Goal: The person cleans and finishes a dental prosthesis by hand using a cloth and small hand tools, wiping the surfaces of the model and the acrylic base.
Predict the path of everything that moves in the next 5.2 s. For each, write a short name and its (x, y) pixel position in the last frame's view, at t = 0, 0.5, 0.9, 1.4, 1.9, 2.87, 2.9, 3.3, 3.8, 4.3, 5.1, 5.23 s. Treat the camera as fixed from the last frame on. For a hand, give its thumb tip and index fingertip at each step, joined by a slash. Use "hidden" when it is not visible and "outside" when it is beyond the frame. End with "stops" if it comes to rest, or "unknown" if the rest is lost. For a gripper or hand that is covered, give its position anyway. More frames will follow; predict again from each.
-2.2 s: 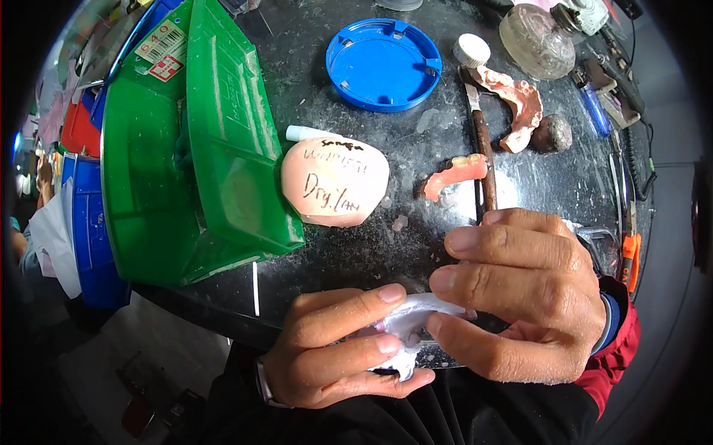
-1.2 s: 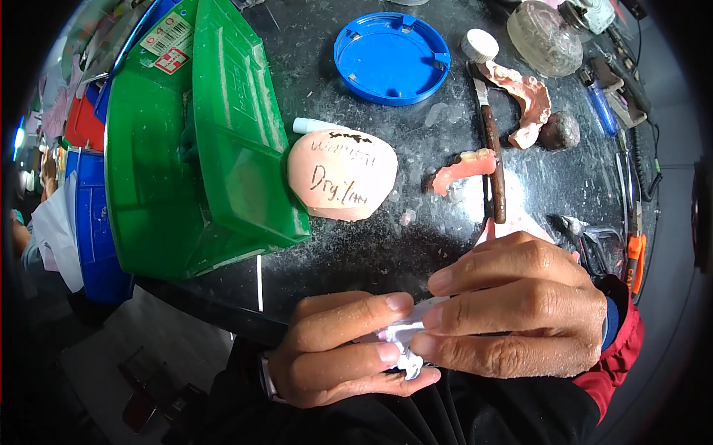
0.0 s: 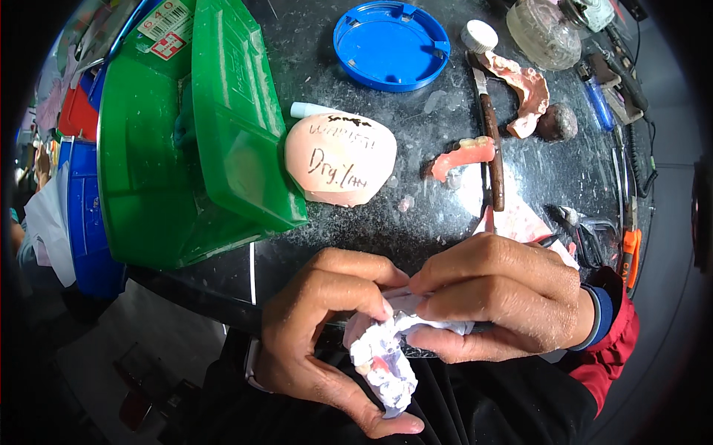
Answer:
pale lavender dental arch model: (385, 339) (376, 341) (374, 346) (389, 358) (405, 352) (359, 341) (358, 340) (352, 333) (358, 341) (365, 346) (382, 345) (380, 348)
pink acrylic partial denture: (462, 157) (462, 157) (462, 157) (462, 157) (462, 157) (462, 157) (462, 157) (461, 155) (394, 362) (384, 346) (406, 350) (408, 353)
left hand: (411, 422)/(379, 304) (394, 441)/(390, 300) (391, 442)/(389, 308) (420, 409)/(405, 335) (431, 390)/(400, 369) (398, 402)/(341, 335) (397, 402)/(340, 333) (397, 389)/(342, 320) (404, 396)/(343, 331) (409, 400)/(360, 342) (400, 397)/(375, 363) (400, 389)/(369, 367)
right hand: (416, 341)/(431, 306) (409, 350)/(426, 306) (411, 357)/(424, 307) (423, 349)/(421, 320) (444, 358)/(433, 347) (595, 252)/(601, 242) (602, 257)/(609, 247) (483, 156)/(463, 118) (419, 353)/(412, 354) (391, 342)/(396, 336) (382, 388)/(382, 312) (393, 383)/(381, 317)

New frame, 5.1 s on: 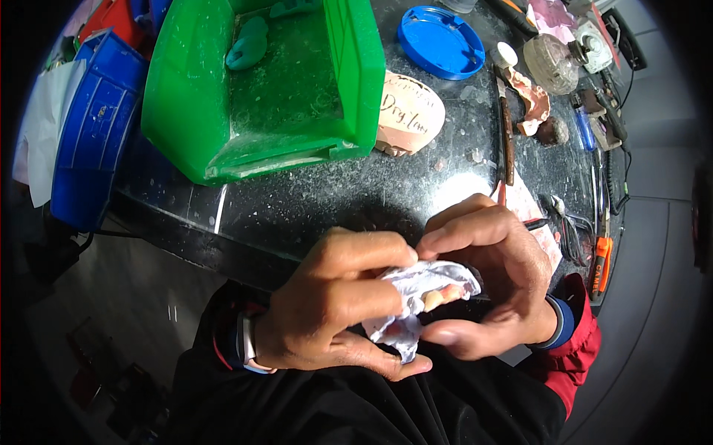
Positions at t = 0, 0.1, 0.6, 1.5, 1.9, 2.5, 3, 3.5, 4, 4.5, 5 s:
pink acrylic partial denture: (440, 297) (439, 302) (438, 308) (444, 300) (445, 296) (439, 307) (445, 306) (451, 306) (454, 289) (445, 297) (445, 302)
left hand: (414, 365)/(405, 315) (412, 356)/(396, 321) (413, 351)/(401, 320) (410, 358)/(380, 325) (414, 355)/(387, 324) (415, 356)/(388, 321) (413, 354)/(397, 325) (417, 360)/(397, 322) (423, 356)/(423, 287) (420, 362)/(413, 298) (413, 362)/(399, 316)
right hand: (414, 341)/(429, 248) (424, 335)/(427, 253) (422, 338)/(424, 265) (428, 340)/(431, 258) (419, 342)/(436, 255) (425, 337)/(437, 292) (426, 341)/(427, 302) (428, 343)/(430, 300) (411, 330)/(431, 266) (417, 326)/(442, 277) (418, 333)/(428, 293)

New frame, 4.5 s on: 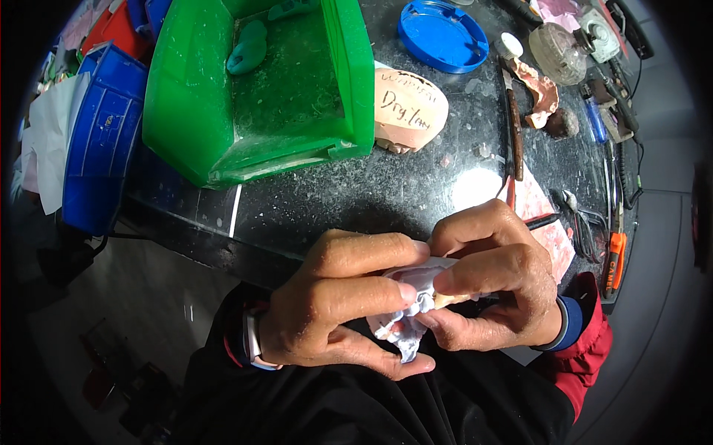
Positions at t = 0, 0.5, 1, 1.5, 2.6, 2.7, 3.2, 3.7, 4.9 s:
pale lavender dental arch model: (418, 300) (410, 302) (415, 303) (419, 317) (389, 332) (396, 322) (389, 302) (361, 323) (395, 301)
pink acrylic partial denture: (448, 299) (447, 304) (447, 309) (445, 327) (433, 329) (431, 322) (432, 296) (394, 308) (445, 289)
left hand: (422, 363)/(411, 301) (416, 364)/(399, 318) (418, 361)/(408, 319) (428, 343)/(405, 335) (392, 407)/(394, 312) (395, 402)/(402, 306) (404, 391)/(402, 273) (327, 440)/(382, 265) (415, 380)/(419, 272)
right hand: (417, 329)/(440, 280) (417, 336)/(426, 296) (417, 346)/(454, 281) (433, 343)/(451, 297) (425, 367)/(440, 312) (422, 356)/(439, 291) (416, 338)/(435, 262) (420, 335)/(423, 320) (407, 321)/(435, 270)

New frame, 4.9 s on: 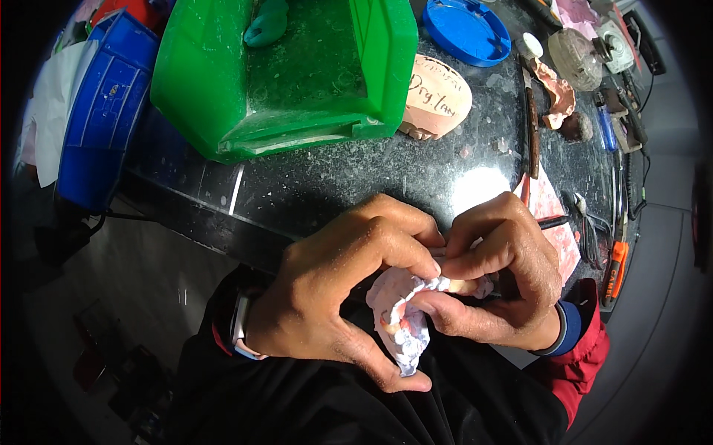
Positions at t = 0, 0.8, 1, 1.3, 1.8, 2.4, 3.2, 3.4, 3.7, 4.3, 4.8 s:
pale lavender dental arch model: (403, 296) (423, 301) (423, 306) (423, 307) (424, 305) (435, 307) (448, 324) (449, 326) (450, 324) stops
pink acrylic partial denture: (456, 286) hidden hidden hidden hidden hidden (455, 343) (454, 345) (451, 344) stops
left hand: (417, 379)/(433, 266) (416, 374)/(421, 328) (412, 374)/(406, 332) (411, 376)/(417, 329) (410, 379)/(398, 332) (419, 355)/(426, 320) (436, 314)/(398, 340) (435, 318)/(401, 342) (438, 316)/(412, 341) (439, 316)/(410, 338) (429, 313)/(417, 336)
right hand: (414, 318)/(448, 265) (432, 322)/(435, 295) (433, 326)/(434, 300) (430, 326)/(431, 300) (424, 337)/(439, 308) (435, 321)/(456, 290) (451, 345)/(479, 324) (424, 357)/(479, 338) (432, 354)/(475, 333) (428, 344)/(476, 325) (437, 331)/(468, 326)

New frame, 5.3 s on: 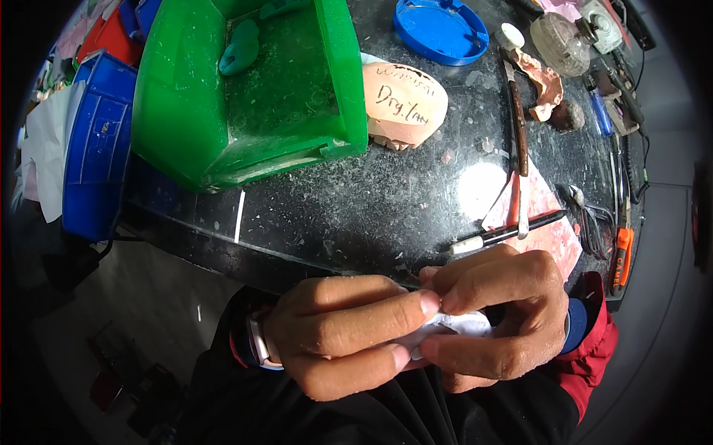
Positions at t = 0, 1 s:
left hand: (426, 325)/(398, 348) (423, 345)/(392, 335)
right hand: (423, 362)/(426, 352) (431, 339)/(427, 340)

